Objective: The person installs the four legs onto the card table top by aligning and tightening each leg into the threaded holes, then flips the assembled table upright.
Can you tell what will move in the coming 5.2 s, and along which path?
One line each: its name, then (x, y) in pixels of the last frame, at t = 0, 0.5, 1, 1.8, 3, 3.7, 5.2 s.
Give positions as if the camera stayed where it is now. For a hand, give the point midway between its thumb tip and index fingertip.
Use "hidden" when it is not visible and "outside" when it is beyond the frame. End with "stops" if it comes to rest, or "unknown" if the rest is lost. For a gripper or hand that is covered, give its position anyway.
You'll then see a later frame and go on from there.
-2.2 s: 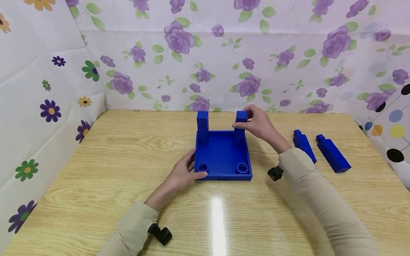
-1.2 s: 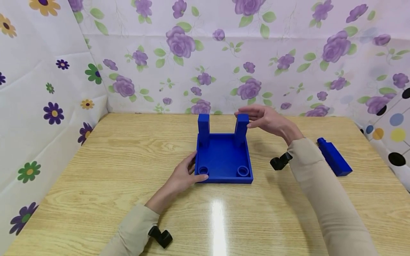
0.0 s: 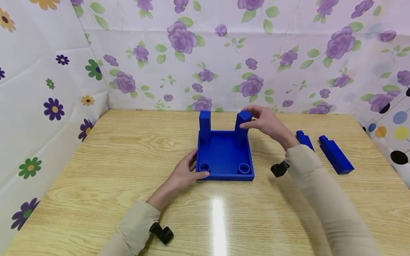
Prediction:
blue table leg: (306, 142) (306, 142) (306, 142) (306, 142) (306, 142) (306, 145) (290, 129)
right hand: (237, 119) (237, 120) (238, 120) (243, 116) (305, 146) (303, 154) (296, 132)

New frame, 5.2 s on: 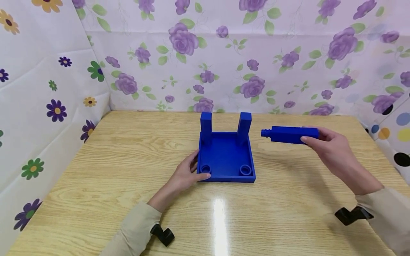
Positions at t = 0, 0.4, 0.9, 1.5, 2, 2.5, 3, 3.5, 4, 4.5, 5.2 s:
blue table leg: (290, 134) (276, 134) (253, 131) (222, 140) (209, 152) (205, 157) stops
right hand: (297, 134) (285, 128) (256, 121) (218, 127) (201, 142) (196, 149) (198, 150) (202, 150) (200, 152) (200, 155) (200, 148)

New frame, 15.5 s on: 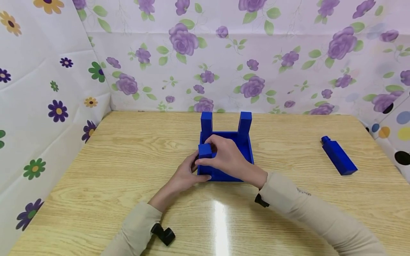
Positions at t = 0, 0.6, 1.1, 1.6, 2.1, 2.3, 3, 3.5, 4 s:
right hand: (198, 155) (198, 155) (197, 152) (215, 147) (270, 137) (300, 133) (342, 149) (339, 157) unknown

